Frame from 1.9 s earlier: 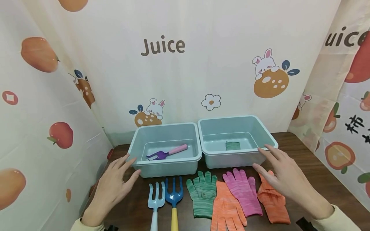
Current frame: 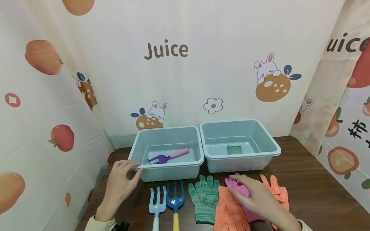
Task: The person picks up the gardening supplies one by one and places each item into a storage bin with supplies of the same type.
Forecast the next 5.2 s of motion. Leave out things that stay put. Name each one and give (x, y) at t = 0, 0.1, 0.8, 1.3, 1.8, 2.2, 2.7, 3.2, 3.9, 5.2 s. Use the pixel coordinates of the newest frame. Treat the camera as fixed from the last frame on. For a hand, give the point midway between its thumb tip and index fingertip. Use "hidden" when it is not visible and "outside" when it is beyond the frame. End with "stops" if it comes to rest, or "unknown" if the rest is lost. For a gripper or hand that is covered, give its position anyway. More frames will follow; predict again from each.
right hand: (230, 184) (229, 186) (223, 192) (217, 196) (210, 201) (208, 204) (202, 206) (198, 211) (186, 221) (171, 230)

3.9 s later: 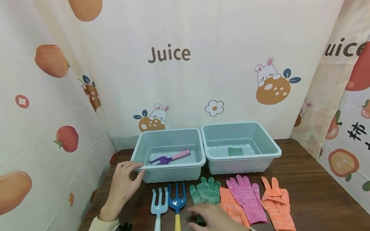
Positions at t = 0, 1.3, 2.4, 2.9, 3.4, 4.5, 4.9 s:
dark blue hand rake with yellow handle: (177, 212) (177, 212) (185, 202) (187, 199) (187, 199) (189, 196) (189, 193)
right hand: (188, 222) (172, 230) (190, 210) (193, 203) (193, 203) (196, 200) (195, 198)

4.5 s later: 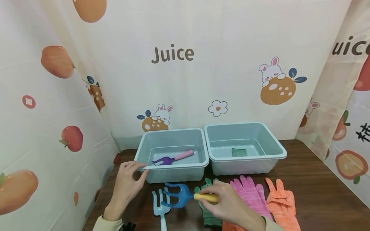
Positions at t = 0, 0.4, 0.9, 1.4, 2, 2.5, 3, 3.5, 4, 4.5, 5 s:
dark blue hand rake with yellow handle: (192, 196) (192, 194) (188, 191) (188, 185) (185, 176) (182, 170) (182, 163) (180, 158) (178, 154) (177, 149) (177, 146)
right hand: (199, 201) (198, 199) (195, 196) (196, 190) (193, 180) (190, 175) (189, 167) (187, 161) (185, 157) (183, 150) (182, 147)

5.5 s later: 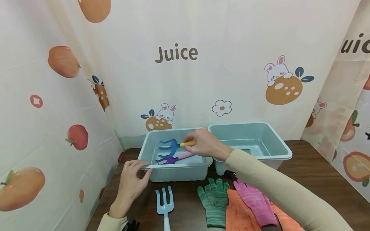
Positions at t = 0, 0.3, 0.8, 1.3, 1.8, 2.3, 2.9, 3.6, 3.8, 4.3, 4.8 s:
dark blue hand rake with yellow handle: (179, 146) (178, 146) (177, 152) (176, 155) (177, 158) (178, 159) hidden hidden hidden hidden hidden
right hand: (184, 147) (182, 148) (178, 152) (177, 155) (178, 159) (178, 160) (181, 155) (181, 154) (181, 153) (180, 152) (178, 146)

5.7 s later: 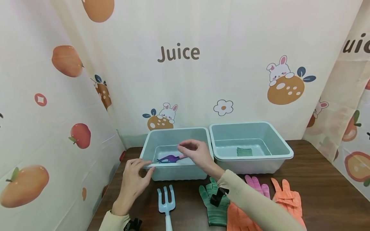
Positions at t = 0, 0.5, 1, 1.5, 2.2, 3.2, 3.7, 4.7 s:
right hand: (178, 148) (175, 158) (175, 166) (172, 176) (170, 194) (166, 210) (164, 219) (169, 224)

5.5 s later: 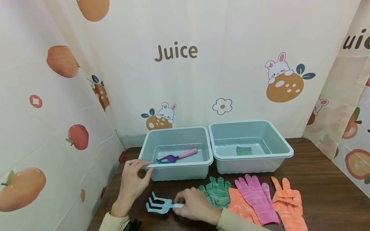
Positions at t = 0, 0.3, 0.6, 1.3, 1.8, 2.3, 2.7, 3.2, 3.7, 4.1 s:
light blue hand rake: (172, 206) (171, 205) (172, 203) (173, 196) (174, 192) (174, 186) (174, 180) (175, 173) (176, 164) (176, 155)
right hand: (173, 212) (173, 210) (174, 208) (175, 202) (176, 197) (176, 191) (177, 185) (177, 178) (178, 168) (177, 160)

